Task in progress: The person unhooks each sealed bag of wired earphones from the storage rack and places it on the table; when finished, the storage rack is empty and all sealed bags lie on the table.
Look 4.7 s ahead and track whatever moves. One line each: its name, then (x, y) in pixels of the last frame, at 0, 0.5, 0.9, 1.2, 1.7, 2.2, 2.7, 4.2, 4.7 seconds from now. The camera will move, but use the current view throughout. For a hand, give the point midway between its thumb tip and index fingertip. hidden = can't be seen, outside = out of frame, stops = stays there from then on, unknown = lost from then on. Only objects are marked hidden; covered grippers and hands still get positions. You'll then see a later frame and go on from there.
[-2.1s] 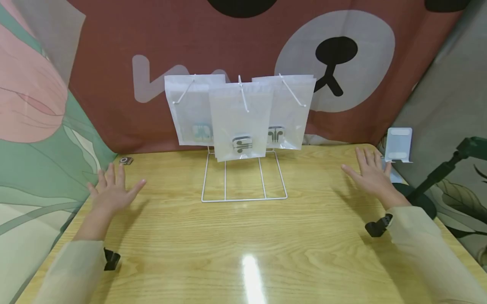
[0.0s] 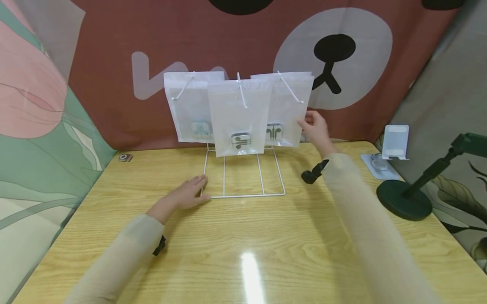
white bag with black earphones: (285, 111) (286, 113) (288, 115) (291, 120) (297, 130) (304, 140) (309, 147) (329, 157) (323, 163)
right hand: (303, 116) (305, 118) (307, 121) (310, 127) (319, 138) (332, 148) (342, 156) (355, 155) (346, 159)

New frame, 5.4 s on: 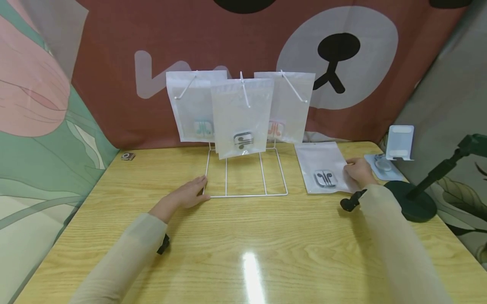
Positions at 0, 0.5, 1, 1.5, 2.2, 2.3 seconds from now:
right hand: (350, 166) (352, 160) (342, 128) (315, 107) (301, 107) (301, 107)

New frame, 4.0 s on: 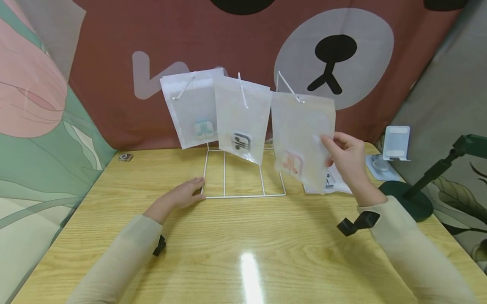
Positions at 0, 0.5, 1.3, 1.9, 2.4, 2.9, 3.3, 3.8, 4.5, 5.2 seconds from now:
white bag with pink earphones: (303, 140) (308, 147) (333, 173) (354, 198) (362, 229) (367, 248) (369, 250) (368, 250) (360, 260) (360, 260)
right hand: (324, 136) (334, 144) (367, 169) (389, 188) unknown

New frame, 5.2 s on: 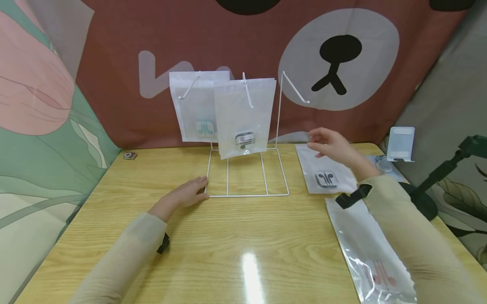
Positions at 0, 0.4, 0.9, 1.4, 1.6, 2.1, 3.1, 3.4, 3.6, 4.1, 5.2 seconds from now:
white bag with black earphones: (245, 117) (245, 117) (245, 117) (247, 118) (248, 121) (249, 127) (254, 147) (258, 157) (263, 166) (279, 196) (302, 240)
right hand: (310, 140) (285, 122) (270, 121) (267, 119) (269, 121) (272, 124) (281, 143) (284, 152) (293, 163) (312, 190) (324, 221)

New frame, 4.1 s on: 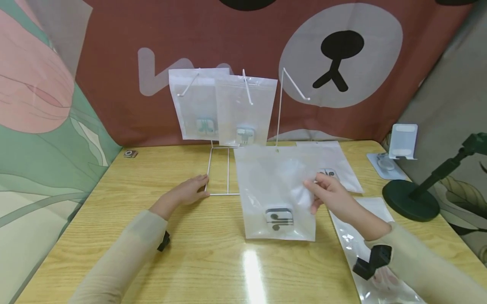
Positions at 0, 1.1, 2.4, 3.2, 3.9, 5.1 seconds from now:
white bag with black earphones: (278, 194) (302, 238) (304, 250) stops
right hand: (311, 188) (324, 220) (330, 236) (310, 195) (285, 188) (283, 194)

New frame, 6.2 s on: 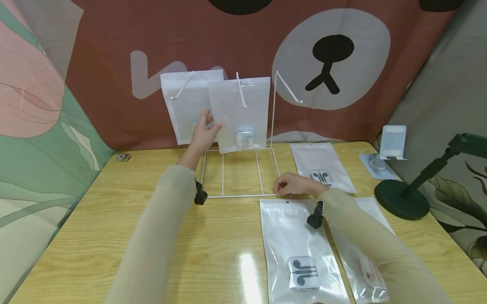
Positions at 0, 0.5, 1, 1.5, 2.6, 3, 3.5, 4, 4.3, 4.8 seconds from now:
white bag with light blue earphones: (240, 115) (236, 114) (237, 121) (240, 130) (243, 149) (238, 162) (226, 208) (217, 228) (219, 241) (227, 253)
left hand: (217, 114) (223, 126) (222, 123) (221, 129) (221, 147) (214, 163) (204, 205) (199, 215) (200, 234) (202, 248)

